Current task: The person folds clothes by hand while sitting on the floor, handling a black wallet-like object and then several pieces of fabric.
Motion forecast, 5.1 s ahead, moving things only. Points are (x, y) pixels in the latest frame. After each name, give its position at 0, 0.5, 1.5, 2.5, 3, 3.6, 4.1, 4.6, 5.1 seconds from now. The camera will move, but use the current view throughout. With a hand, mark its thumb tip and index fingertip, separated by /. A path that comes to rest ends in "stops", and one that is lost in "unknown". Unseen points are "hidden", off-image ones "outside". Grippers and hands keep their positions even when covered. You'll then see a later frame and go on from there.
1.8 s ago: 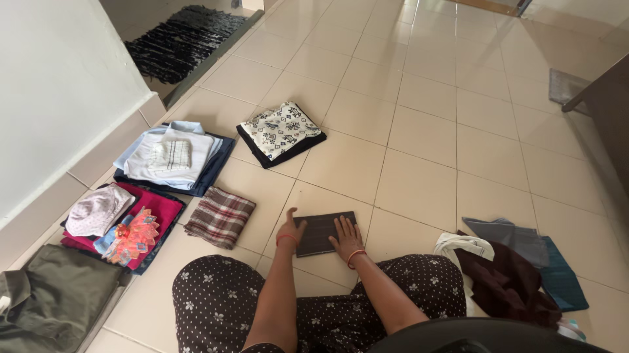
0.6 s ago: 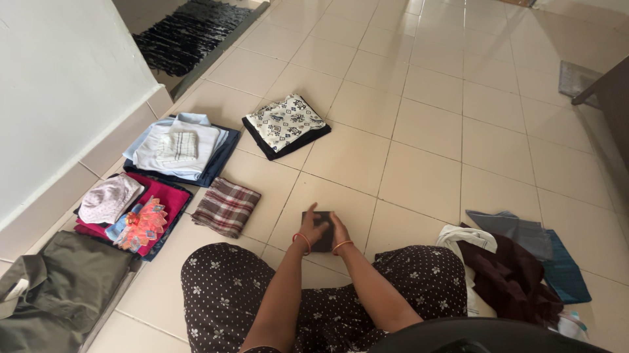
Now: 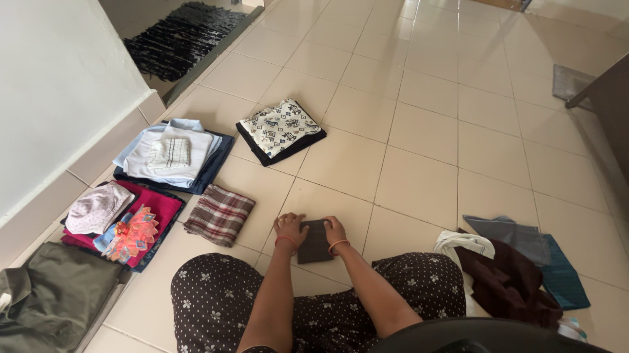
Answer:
dark folded handkerchief: (314, 241) (314, 242) (316, 245) (320, 246) (325, 242) (329, 238) (329, 227) stops
left hand: (308, 228)/(304, 215) (305, 227)/(297, 226) (309, 230)/(298, 229) (318, 237)/(312, 228) (314, 233)/(314, 224) (322, 239)/(308, 216) (307, 253)/(308, 216) (302, 243)/(303, 228) (338, 240)/(326, 219)
right hand: (323, 218)/(322, 215) (317, 216)/(322, 210) (320, 236)/(326, 224) (325, 242)/(325, 237) (334, 236)/(330, 233) (341, 228)/(338, 229) (337, 231)/(343, 223) (339, 242)/(332, 230) (325, 238)/(333, 218)

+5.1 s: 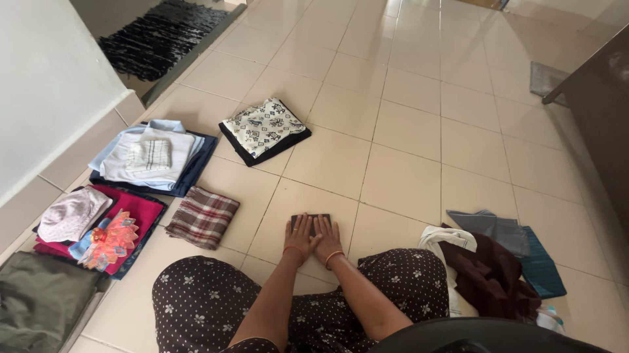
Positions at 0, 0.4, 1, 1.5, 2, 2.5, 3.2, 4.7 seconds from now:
dark folded handkerchief: (311, 227) (307, 227) (307, 227) (307, 227) (307, 227) (309, 230) (304, 235) (308, 244)
left hand: (321, 237)/(309, 217) (298, 232)/(286, 216) (316, 227)/(299, 208) (303, 237)/(285, 219) (301, 250)/(284, 236) (299, 246)/(294, 254) (295, 228)/(293, 226) (296, 252)/(274, 235)
right hand: (308, 236)/(316, 216) (321, 229)/(333, 213) (312, 230)/(318, 211) (312, 239)/(330, 219) (309, 257)/(310, 232) (306, 259)/(309, 237) (310, 247)/(310, 238) (317, 249)/(324, 237)

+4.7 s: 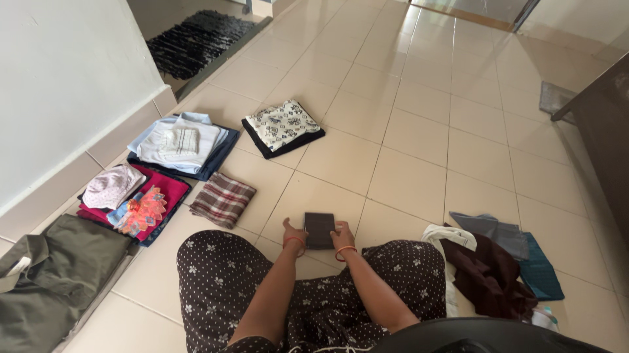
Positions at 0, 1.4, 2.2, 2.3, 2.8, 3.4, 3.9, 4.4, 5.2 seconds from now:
dark folded handkerchief: (319, 230) (318, 232) (288, 212) (287, 213) (286, 211) (145, 229) (163, 272) (159, 277) (164, 274)
left hand: (309, 231)/(290, 215) (311, 238)/(311, 222) (284, 214)/(268, 205) (284, 214)/(269, 202) (285, 211)/(273, 197) (150, 232)/(130, 223) (162, 276)/(138, 273) (177, 283)/(173, 260) (295, 215)/(297, 210)
right hand: (329, 229)/(336, 219) (328, 227)/(335, 222) (324, 230)/(330, 226) (324, 231)/(330, 226) (323, 234)/(328, 229) (327, 236)/(330, 228) (328, 241)/(329, 233) (354, 228)/(356, 219) (462, 274)/(462, 283)

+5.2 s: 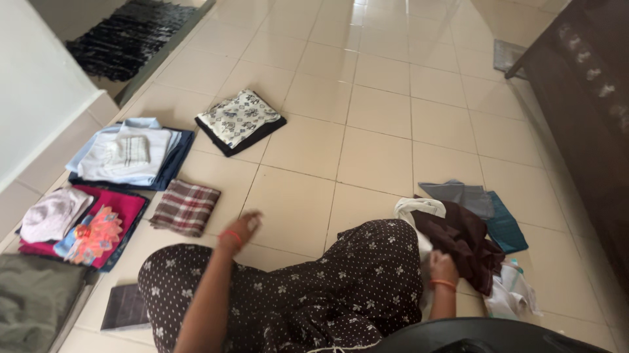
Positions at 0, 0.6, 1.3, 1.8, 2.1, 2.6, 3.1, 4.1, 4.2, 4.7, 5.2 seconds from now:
white cloth with thin stripes: (417, 214) (415, 209) (413, 208) (362, 168) (310, 214) (291, 217) (290, 227) (311, 194) (304, 201) (329, 235) (309, 203)
left hand: (257, 221)/(258, 214) (260, 241)/(262, 233) (256, 243)/(258, 235) (251, 225)/(250, 204) (263, 237)/(267, 219) (238, 238)/(235, 232) (241, 244)/(240, 221) (232, 195)/(222, 184) (271, 214)/(257, 186) (258, 207)/(271, 211) (276, 212)/(293, 226)
right hand: (429, 250)/(431, 258) (416, 197)/(420, 196) (433, 185)/(443, 183) (294, 178)/(288, 161) (267, 245)/(261, 232) (302, 215)/(305, 201) (290, 202)/(296, 191) (336, 165)/(332, 159) (317, 185)/(311, 178) (387, 215)/(381, 217) (326, 143)/(326, 137)

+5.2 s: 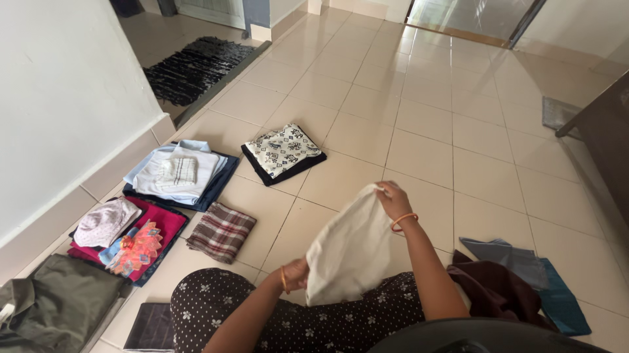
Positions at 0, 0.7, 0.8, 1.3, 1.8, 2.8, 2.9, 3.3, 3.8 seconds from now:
white cloth with thin stripes: (349, 247) (329, 164) (327, 151) (309, 209) (313, 231) (312, 238) stops
left hand: (316, 254)/(331, 270) (282, 134)/(276, 124) (282, 135)/(273, 128) (268, 250)/(270, 242) (264, 277)/(268, 274) (269, 274)/(277, 254) (269, 270)/(275, 261) (259, 246)/(255, 240) (261, 237)/(253, 236)
right hand: (375, 189)/(376, 183) (403, 119)/(405, 110) (417, 121)/(419, 109) (373, 234)/(372, 229) (376, 263)/(376, 260) (355, 261)/(360, 246) (359, 265)/(364, 254) (369, 236)/(374, 232) (365, 231)/(371, 230)

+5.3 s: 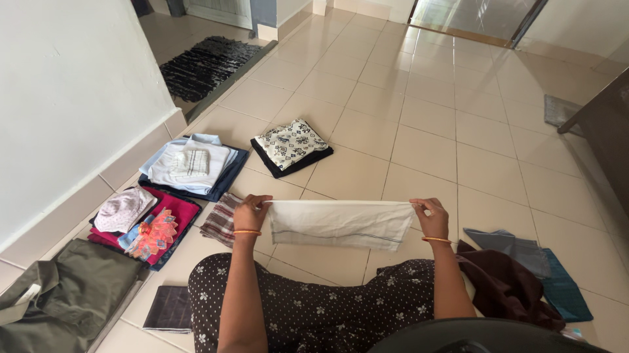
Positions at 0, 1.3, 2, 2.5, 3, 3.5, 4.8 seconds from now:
white cloth with thin stripes: (339, 224) (337, 215) (323, 225) stops
left hand: (270, 204)/(270, 198) (274, 201)/(272, 198) (286, 202)/(274, 187) (313, 203)/(308, 188) (316, 207)/(308, 190) (319, 211)/(314, 195) (306, 213)/(291, 198)
right hand: (414, 206)/(412, 200) (408, 204)/(406, 201) (364, 200)/(369, 186) (311, 204)/(317, 187) (355, 199)/(370, 186) (321, 214)/(329, 199) (345, 217)/(357, 203)

